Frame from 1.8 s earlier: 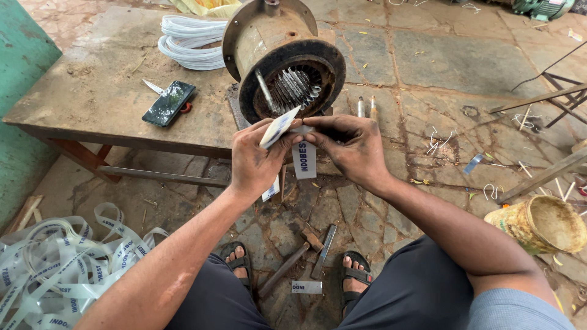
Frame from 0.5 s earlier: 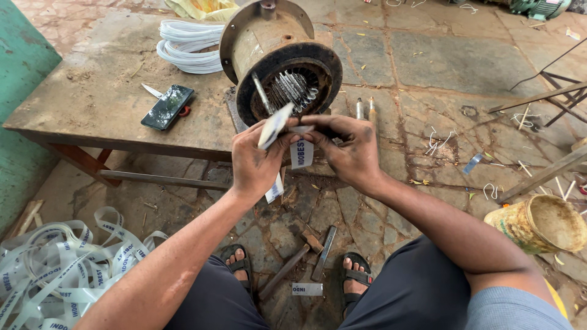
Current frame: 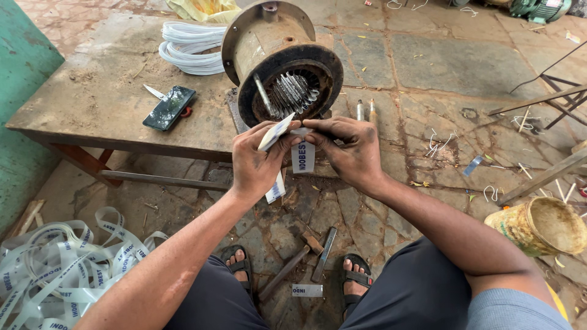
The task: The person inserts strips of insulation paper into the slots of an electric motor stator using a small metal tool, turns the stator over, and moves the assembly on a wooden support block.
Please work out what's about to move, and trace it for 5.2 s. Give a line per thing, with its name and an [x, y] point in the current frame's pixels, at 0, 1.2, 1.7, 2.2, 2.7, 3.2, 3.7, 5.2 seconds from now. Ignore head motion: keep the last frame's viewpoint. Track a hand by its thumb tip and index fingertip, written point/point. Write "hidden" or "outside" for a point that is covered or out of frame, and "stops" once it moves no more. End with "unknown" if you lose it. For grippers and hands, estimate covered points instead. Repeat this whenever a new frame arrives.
bundle of printed insulation strips: [271, 147] [276, 146] [279, 147] [284, 163] [293, 151] [278, 141] [237, 129] [286, 146]
translucent printed insulation strip: [303, 153] [303, 153] [308, 168] [316, 142] [308, 158] [297, 145] [295, 125] [319, 168]
left hand: [298, 137]/[299, 124] [297, 136]/[298, 133] [304, 147]/[297, 141] [300, 142]/[296, 129] [295, 149]/[298, 138] [287, 137]/[284, 137] [256, 115]/[259, 120] [296, 147]/[295, 139]
right hand: [309, 136]/[305, 120] [314, 133]/[309, 128] [311, 142]/[309, 136] [329, 133]/[328, 128] [313, 147]/[316, 137] [343, 100]/[345, 105] [318, 138]/[317, 132] [313, 153]/[309, 145]

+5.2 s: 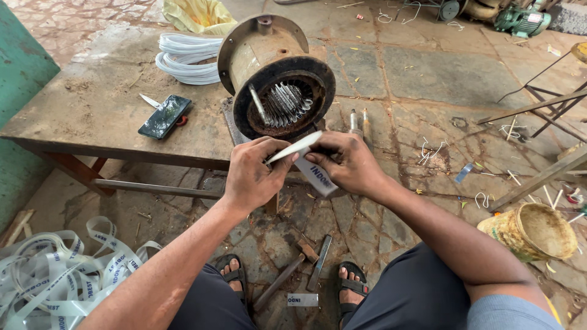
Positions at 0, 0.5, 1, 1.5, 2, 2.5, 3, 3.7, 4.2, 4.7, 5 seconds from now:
bundle of printed insulation strips: [284, 153] [260, 152] [260, 156] [242, 145] [219, 141] [216, 139] [216, 142] [209, 145] [209, 140] [205, 136] [202, 137]
translucent printed insulation strip: [316, 174] [311, 156] [299, 151] [299, 143] [290, 137] [276, 131] [272, 132] [273, 138] [266, 132] [264, 122] [264, 117]
left hand: [294, 154]/[293, 147] [289, 146]/[288, 137] [291, 150]/[292, 146] [264, 130]/[269, 134] [232, 116]/[245, 128] [231, 119]/[240, 132] [230, 121]/[240, 133] [222, 121]/[234, 132] [226, 120]/[233, 131] [220, 116]/[223, 124] [218, 118]/[220, 129]
right hand: [310, 160]/[306, 152] [298, 165]/[299, 143] [308, 159]/[304, 146] [307, 150]/[307, 137] [279, 118]/[280, 115] [271, 108]/[272, 104] [269, 106]/[268, 103] [266, 120]/[270, 128] [265, 112]/[264, 118] [263, 126]/[263, 134] [266, 123]/[266, 121]

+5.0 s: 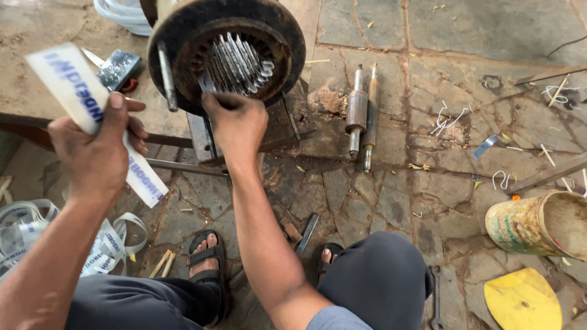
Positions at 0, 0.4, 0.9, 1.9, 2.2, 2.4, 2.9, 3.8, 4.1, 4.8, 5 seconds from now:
bundle of printed insulation strips: [99, 124] [102, 120] [106, 127] [103, 120] [104, 119] [109, 119] [105, 112] [230, 163] [269, 186] [258, 177] [262, 183]
left hand: [119, 95]/[133, 108] [115, 88]/[134, 108] [104, 91]/[130, 111] [106, 88]/[130, 109] [106, 87]/[131, 107] [114, 86]/[133, 106] [120, 79]/[136, 96] [235, 142]/[266, 158] [293, 167]/[300, 182] [276, 161]/[289, 173] [286, 173]/[298, 177]
right hand: [209, 94]/[212, 91] [209, 87]/[213, 91] [209, 90]/[212, 89] [208, 88]/[216, 83] [208, 86]/[213, 82] [209, 86]/[215, 82] [208, 83]/[214, 80] [232, 106]/[234, 56] [303, 149]/[304, 128] [298, 167]/[297, 142] [296, 166]/[297, 139]

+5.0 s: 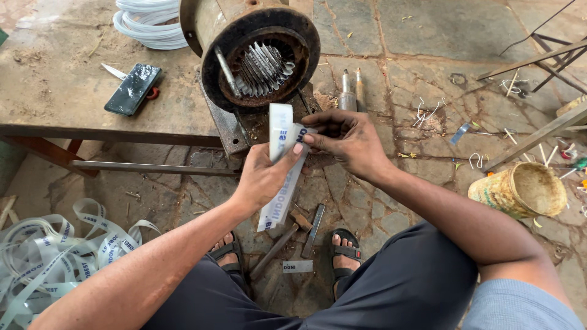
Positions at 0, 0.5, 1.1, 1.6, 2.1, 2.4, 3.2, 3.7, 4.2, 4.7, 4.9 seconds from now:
bundle of printed insulation strips: [279, 160] [263, 156] [250, 139] [259, 142] [255, 140] [258, 143] [256, 141] [275, 142] [193, 99] [287, 162] [286, 156]
translucent printed insulation strip: [290, 174] [287, 157] [295, 157] [288, 155] [290, 143] [287, 147] [286, 146] [294, 160] [312, 150] [300, 168] [296, 174]
left hand: [300, 148]/[307, 154] [273, 130]/[281, 153] [286, 138]/[284, 125] [282, 137]/[281, 126] [281, 134]/[282, 119] [284, 135]/[284, 122] [282, 132]/[280, 120] [290, 149]/[275, 131] [241, 103]/[237, 100] [282, 165]/[284, 142] [278, 159]/[282, 148]
right hand: [308, 142]/[305, 123] [309, 124]/[304, 110] [301, 137]/[295, 123] [298, 136]/[295, 126] [297, 133]/[295, 111] [296, 133]/[294, 119] [294, 128]/[290, 118] [298, 141]/[292, 131] [326, 136]/[327, 131] [290, 154]/[296, 134] [292, 148]/[297, 135]

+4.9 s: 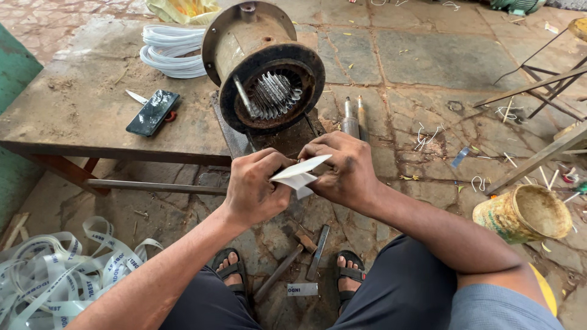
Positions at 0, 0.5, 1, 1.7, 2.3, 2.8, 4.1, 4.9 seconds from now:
bundle of printed insulation strips: [295, 174] [218, 143] [259, 156] [232, 161] [176, 141] [186, 133] stops
translucent printed insulation strip: [304, 191] [278, 141] [295, 168] [302, 166] [274, 131] [250, 126] [239, 128] [243, 121]
left hand: [288, 177]/[292, 167] [251, 132]/[251, 135] [288, 165]/[287, 156] [263, 143]/[263, 136] [200, 116]/[208, 121] [208, 113]/[212, 119] [209, 114]/[211, 120] [208, 117]/[209, 123]
right hand: [301, 168]/[305, 155] [302, 163]/[304, 151] [303, 161]/[308, 130] [279, 151]/[276, 140] [271, 107]/[271, 105] [254, 97]/[253, 95] [248, 105]/[248, 115] [244, 106]/[242, 116]

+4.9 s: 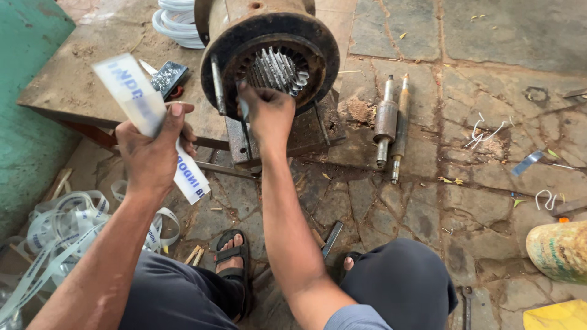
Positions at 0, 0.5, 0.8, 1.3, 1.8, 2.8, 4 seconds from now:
bundle of printed insulation strips: [154, 126] [152, 127] [152, 129] [148, 129] [151, 132] [162, 145] [212, 148]
translucent printed insulation strip: [243, 105] [243, 88] [242, 86] [247, 85] [245, 85] [239, 83] hidden
left hand: [181, 107]/[190, 112] [178, 106]/[189, 111] [179, 109]/[189, 113] [175, 109]/[185, 112] [174, 111]/[189, 116] [148, 121]/[201, 127] [240, 132]/[246, 128]
right hand: [244, 87]/[243, 99] [246, 94]/[248, 106] [242, 87]/[245, 93] [250, 95]/[257, 86] [248, 91]/[256, 82] [249, 90]/[257, 82] [265, 136]/[274, 108]

